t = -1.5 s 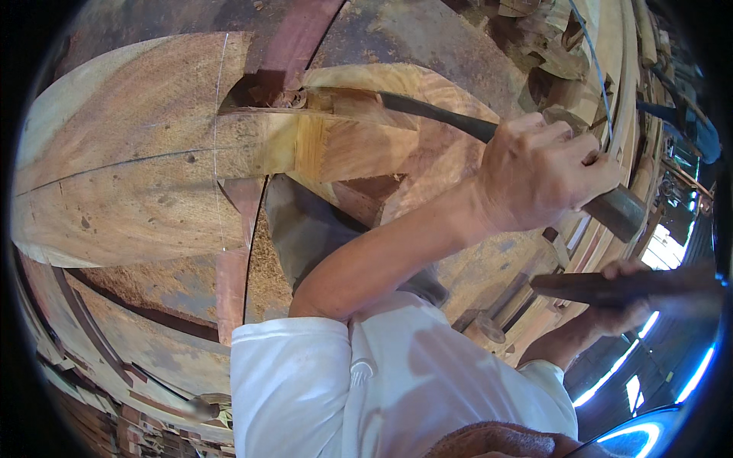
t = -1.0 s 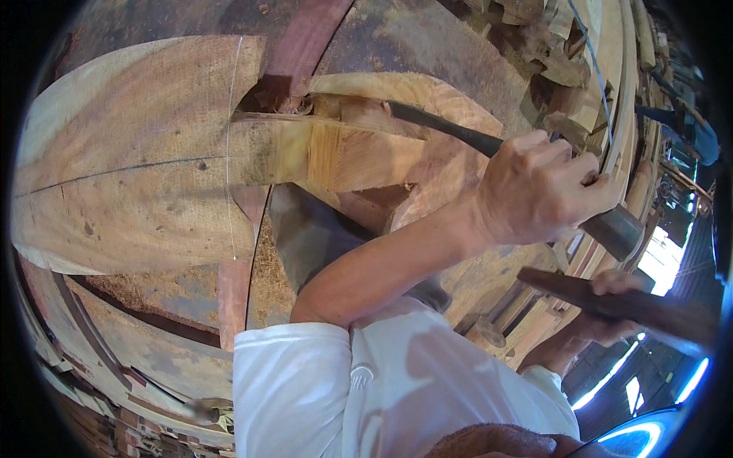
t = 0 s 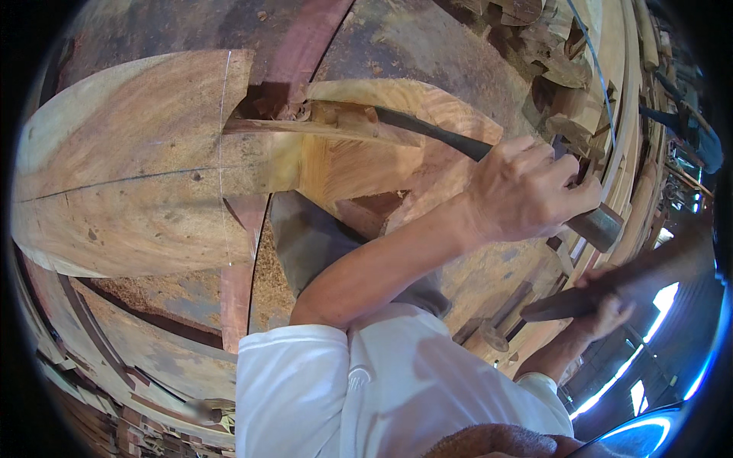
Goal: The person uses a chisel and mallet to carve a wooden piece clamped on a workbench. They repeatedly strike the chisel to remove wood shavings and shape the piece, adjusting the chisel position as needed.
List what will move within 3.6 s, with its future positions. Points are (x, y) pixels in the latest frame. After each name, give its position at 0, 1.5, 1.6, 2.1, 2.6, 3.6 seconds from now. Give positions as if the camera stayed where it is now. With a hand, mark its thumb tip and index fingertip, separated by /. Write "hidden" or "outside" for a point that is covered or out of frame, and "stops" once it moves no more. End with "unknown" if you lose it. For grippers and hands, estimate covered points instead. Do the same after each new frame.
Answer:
steel chisel with wooden handle: (493, 156) (477, 146) (477, 145) (477, 157) (468, 140) (462, 139)
dark wooden club mallet: (641, 277) (639, 239) (631, 284) (643, 287) (633, 295) (636, 269)
left hand: (568, 197)/(579, 194) (559, 192)/(566, 176) (552, 186)/(568, 175) (557, 205)/(567, 197) (558, 194)/(562, 180) (545, 191)/(550, 169)
right hand: (610, 292)/(615, 266) (594, 274)/(608, 245) (604, 289)/(610, 255) (608, 293)/(626, 262) (598, 301)/(600, 264) (604, 282)/(610, 247)

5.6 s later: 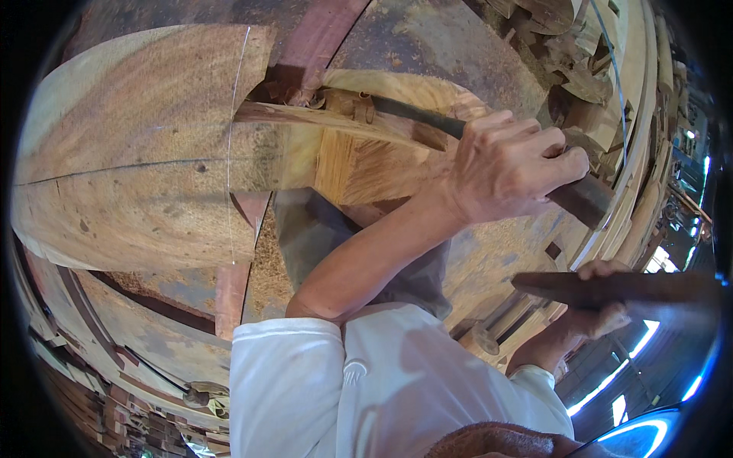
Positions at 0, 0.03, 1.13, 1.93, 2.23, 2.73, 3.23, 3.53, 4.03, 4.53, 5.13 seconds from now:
steel chisel with wooden handle: (476, 135) (478, 137) (469, 126) (466, 124) (466, 126) (480, 139) (467, 140) (465, 136) (470, 135) (468, 135) (456, 123)
dark wooden club mallet: (636, 292) (632, 305) (634, 267) (629, 296) (637, 241) (631, 267) (626, 281) (631, 235) (624, 284) (609, 204) (618, 274)
left hand: (553, 188)/(566, 165) (553, 191)/(567, 167) (551, 168)/(561, 147) (549, 165)/(550, 145) (539, 163)/(540, 145) (550, 179)/(549, 168) (534, 209)/(534, 179) (530, 198)/(537, 175) (529, 181)/(536, 163) (532, 179)/(537, 163) (527, 169)/(528, 144)
right hand: (611, 308)/(616, 272) (605, 307)/(612, 270) (597, 285)/(600, 253) (609, 298)/(612, 257) (587, 268)/(601, 237) (601, 288)/(601, 248) (588, 302)/(594, 251) (573, 286)/(588, 254) (579, 289)/(584, 255) (553, 258)/(573, 236) (582, 286)/(595, 237)

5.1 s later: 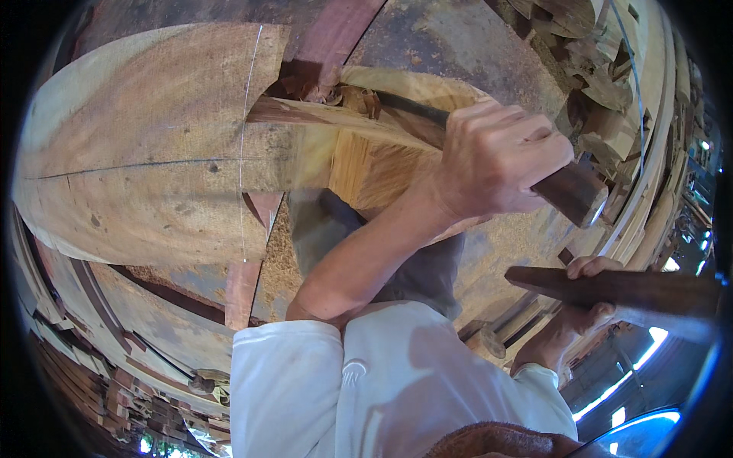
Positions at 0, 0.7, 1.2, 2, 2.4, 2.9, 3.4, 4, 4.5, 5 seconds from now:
steel chisel with wooden handle: (474, 131) (479, 130) (481, 131) (479, 132) (482, 159) (470, 137) (457, 140) (457, 132) (474, 126) (474, 133)
dark wooden club mallet: (628, 292) (632, 293) (628, 299) (622, 273) (627, 243) (632, 256) (631, 290) (606, 183) (624, 288) (583, 185)
left hand: (544, 181)/(546, 156) (548, 171)/(550, 150) (544, 167)/(542, 150) (530, 170)/(539, 150) (544, 211)/(545, 193) (533, 175)/(534, 158) (531, 183)/(511, 166) (526, 169)/(522, 146) (526, 155)/(526, 137) (532, 157)/(530, 144)
right hand: (591, 301)/(607, 252) (611, 306)/(614, 264) (596, 304)/(611, 254) (548, 283)/(572, 247) (578, 287)/(593, 255) (555, 290)/(579, 252) (563, 306)/(584, 252) (555, 266)/(580, 229) (580, 282)/(587, 250) (552, 270)/(571, 235)

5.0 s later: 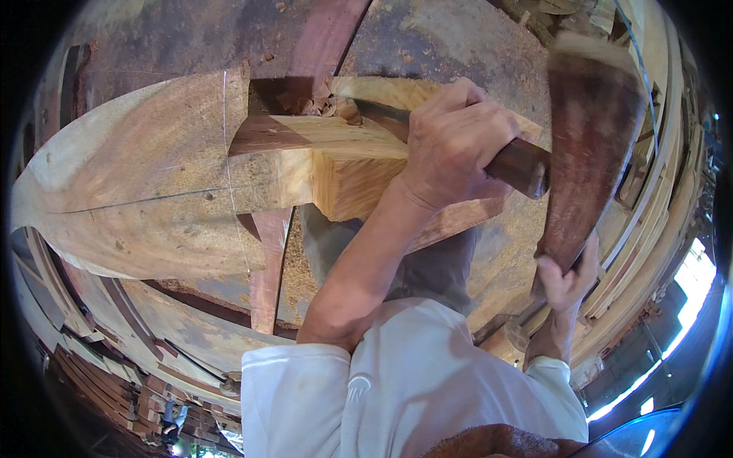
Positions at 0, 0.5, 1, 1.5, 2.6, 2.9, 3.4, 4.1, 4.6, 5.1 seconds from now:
steel chisel with wooden handle: (447, 133) (442, 134) (445, 130) (450, 161) (443, 136) (441, 143) (439, 138) (422, 125) (416, 121) (399, 124)
dark wooden club mallet: (584, 172) (625, 212) (624, 195) (609, 213) (632, 278) (576, 174) (631, 275) (527, 150) (567, 149) (659, 222)
left hand: (514, 149)/(507, 137) (515, 140)/(495, 140) (502, 152)/(500, 132) (507, 209)/(515, 189) (498, 161)/(502, 136) (488, 162)/(496, 141) (482, 164)/(490, 138) (477, 142)/(474, 123) (475, 131)/(462, 119) (467, 125)/(446, 111)
right hand: (554, 266)/(576, 227) (554, 263)/(579, 227) (567, 263)/(584, 228) (563, 267)/(573, 234) (603, 296)/(612, 252) (546, 258)/(584, 223) (569, 283)/(589, 254) (523, 250)/(558, 208) (529, 262)/(566, 216) (564, 267)/(598, 202)

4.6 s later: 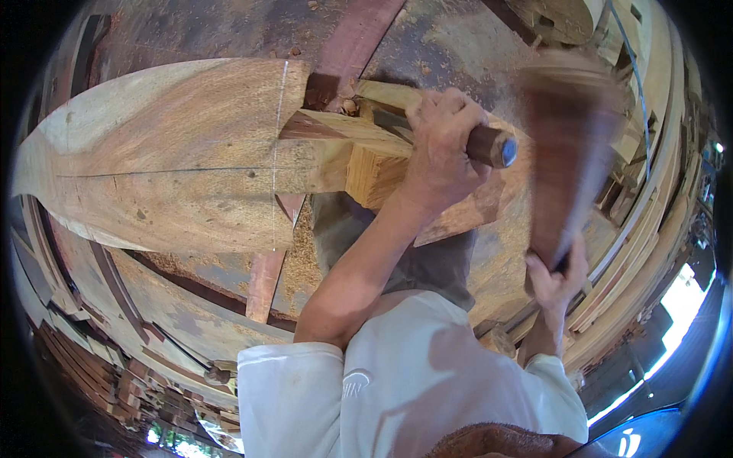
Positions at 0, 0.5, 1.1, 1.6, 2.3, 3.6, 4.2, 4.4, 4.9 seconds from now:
steel chisel with wooden handle: (442, 131) (430, 131) (453, 127) (459, 127) (451, 125) (495, 170) (488, 169) (488, 169) (479, 167)
dark wooden club mallet: (564, 166) (637, 231) (559, 143) (628, 218) (609, 195) (631, 315) (620, 217) (623, 312) (592, 196)
left hand: (489, 145)/(481, 134) (486, 139)/(472, 126) (490, 139)/(492, 117) (481, 147)/(496, 121) (493, 148)/(497, 128) (539, 207)/(555, 187) (531, 203)/(545, 183) (533, 202)/(543, 186) (525, 201)/(537, 184)
right hand: (524, 260)/(558, 223) (555, 263)/(586, 212) (548, 224)/(570, 200) (573, 254)/(592, 223) (540, 248)/(559, 218) (592, 319)/(606, 278) (569, 279)/(598, 254) (585, 304)/(606, 271) (549, 268)/(581, 242)

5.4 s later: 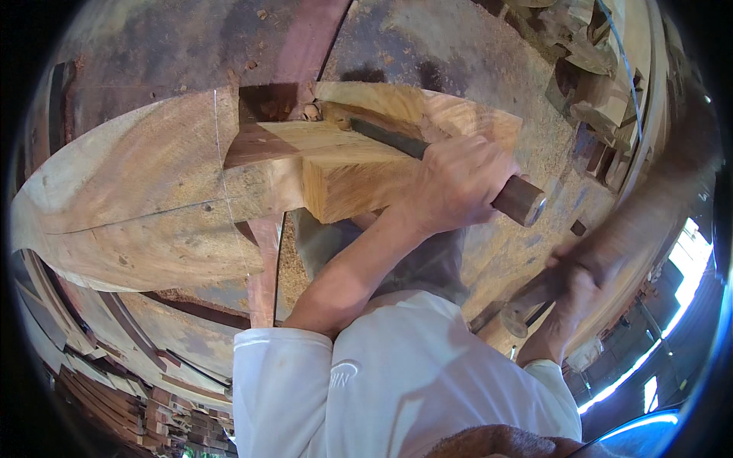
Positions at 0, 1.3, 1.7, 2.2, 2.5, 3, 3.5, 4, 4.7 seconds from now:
steel chisel with wooden handle: (442, 158) (435, 160) (432, 153) (422, 146) (419, 155) (421, 148) (417, 151) (421, 147) (402, 142)
dark wooden club mallet: (624, 229) (616, 257) (552, 160) (610, 207) (617, 281) (551, 156) (604, 181) (609, 286) (616, 209)
left hand: (499, 191)/(508, 175) (495, 192)/(492, 170) (484, 178)/(483, 162) (475, 177)/(479, 161) (492, 182)/(481, 168) (490, 176)/(480, 162) (475, 182)/(475, 162) (471, 180)/(477, 154) (459, 144)/(438, 138)
right hand: (565, 265)/(582, 242) (528, 277)/(565, 223) (524, 254)/(558, 223) (535, 254)/(565, 216) (571, 296)/(609, 223) (530, 262)/(567, 212) (548, 251)/(573, 218) (570, 279)/(574, 245) (546, 263)/(552, 234)

